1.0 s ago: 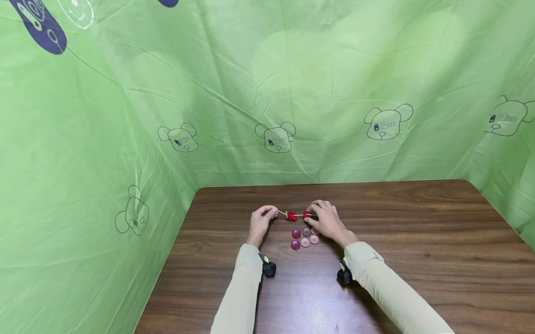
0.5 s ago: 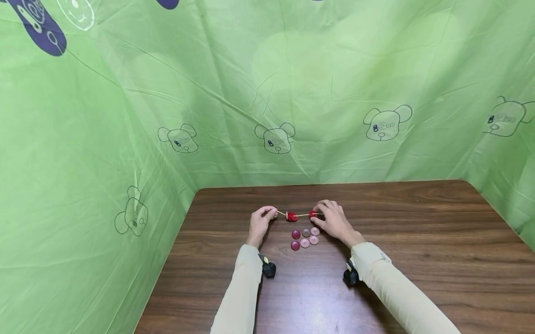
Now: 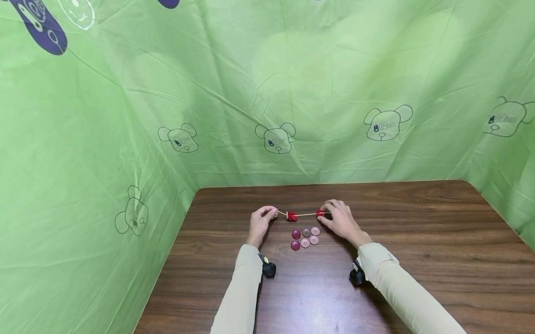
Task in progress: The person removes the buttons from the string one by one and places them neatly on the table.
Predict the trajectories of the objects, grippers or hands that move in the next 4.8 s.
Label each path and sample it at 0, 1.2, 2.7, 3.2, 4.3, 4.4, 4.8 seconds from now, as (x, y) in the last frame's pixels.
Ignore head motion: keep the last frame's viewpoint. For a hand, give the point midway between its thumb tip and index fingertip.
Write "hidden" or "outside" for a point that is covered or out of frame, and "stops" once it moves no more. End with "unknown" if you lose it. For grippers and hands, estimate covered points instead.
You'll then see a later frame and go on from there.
red button: (319, 213) (333, 212) (334, 217) (326, 227) hidden hidden hidden
right hand: (320, 215) (333, 214) (334, 220) (327, 231) (321, 229) (318, 227) (306, 222)

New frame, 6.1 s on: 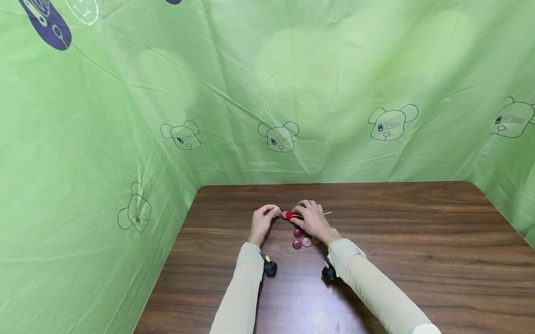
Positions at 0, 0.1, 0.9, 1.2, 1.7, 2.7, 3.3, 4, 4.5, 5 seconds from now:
red button: (293, 215) (293, 215) (305, 212) (308, 212) (315, 211) (327, 210) (333, 210) (337, 211) (341, 211) (338, 216)
right hand: (291, 217) (292, 216) (303, 215) (306, 214) (314, 214) (327, 213) (333, 213) (337, 214) (340, 213) (337, 219)

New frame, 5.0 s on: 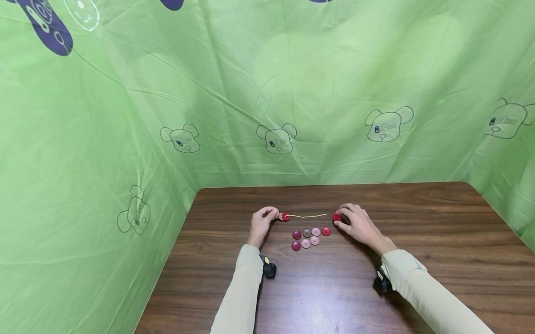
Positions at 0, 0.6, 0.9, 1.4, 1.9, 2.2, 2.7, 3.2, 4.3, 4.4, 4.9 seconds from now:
red button: (337, 217) (328, 236) (326, 238) stops
red button: (286, 217) (286, 217) (286, 217) (286, 217) (286, 217) (286, 217) (286, 217) (286, 217) (293, 212) (295, 212) (302, 211)
right hand: (335, 220) (327, 237) (325, 241) (324, 242) (322, 239) (314, 232) (298, 223) (288, 218) (290, 216) (291, 216) (299, 215)

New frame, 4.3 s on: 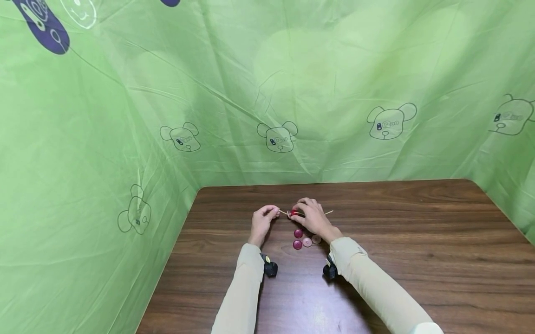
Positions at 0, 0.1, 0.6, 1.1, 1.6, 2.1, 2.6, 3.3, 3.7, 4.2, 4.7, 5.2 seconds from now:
red button: (294, 212) (296, 212) (303, 211) (311, 210) (320, 208) (325, 208) (331, 208) (339, 207) (342, 207) (339, 217) (338, 225) (337, 228)
right hand: (291, 215) (293, 215) (300, 213) (309, 212) (317, 211) (323, 210) (329, 210) (338, 209) (340, 209) (337, 221) (337, 229) (336, 230)

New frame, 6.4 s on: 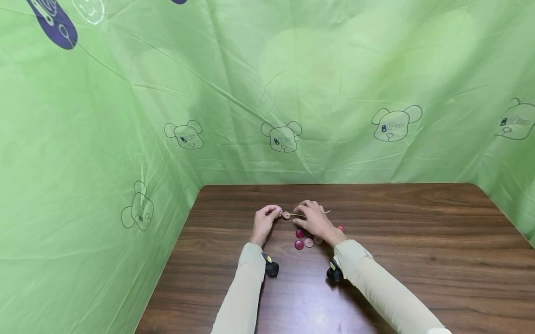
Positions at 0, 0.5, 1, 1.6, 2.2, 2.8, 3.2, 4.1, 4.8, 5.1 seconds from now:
yellow string: (301, 215) (323, 213) (298, 215) (298, 211) (306, 209) (309, 209) (310, 210) (311, 210) (309, 216) (309, 216)
pinkish-brown button: (286, 215) (286, 214) (292, 214) (304, 212) (317, 209) (327, 208) (333, 209) (343, 209) (349, 217) (347, 226)
right hand: (293, 218) (284, 217) (289, 217) (302, 214) (316, 211) (326, 211) (331, 211) (341, 211) (346, 219) (344, 229)

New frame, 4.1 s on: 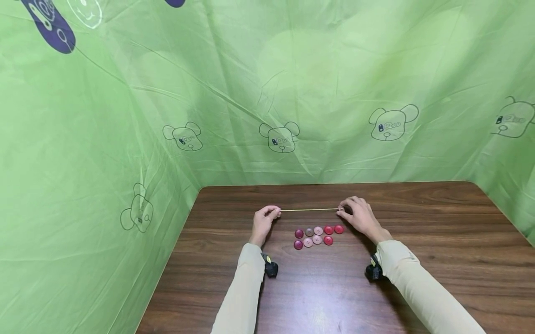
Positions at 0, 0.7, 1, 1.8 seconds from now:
pinkish-brown button: (340, 209) (346, 216) (344, 225) (340, 239)
right hand: (339, 211) (344, 219) (342, 228) (337, 243)

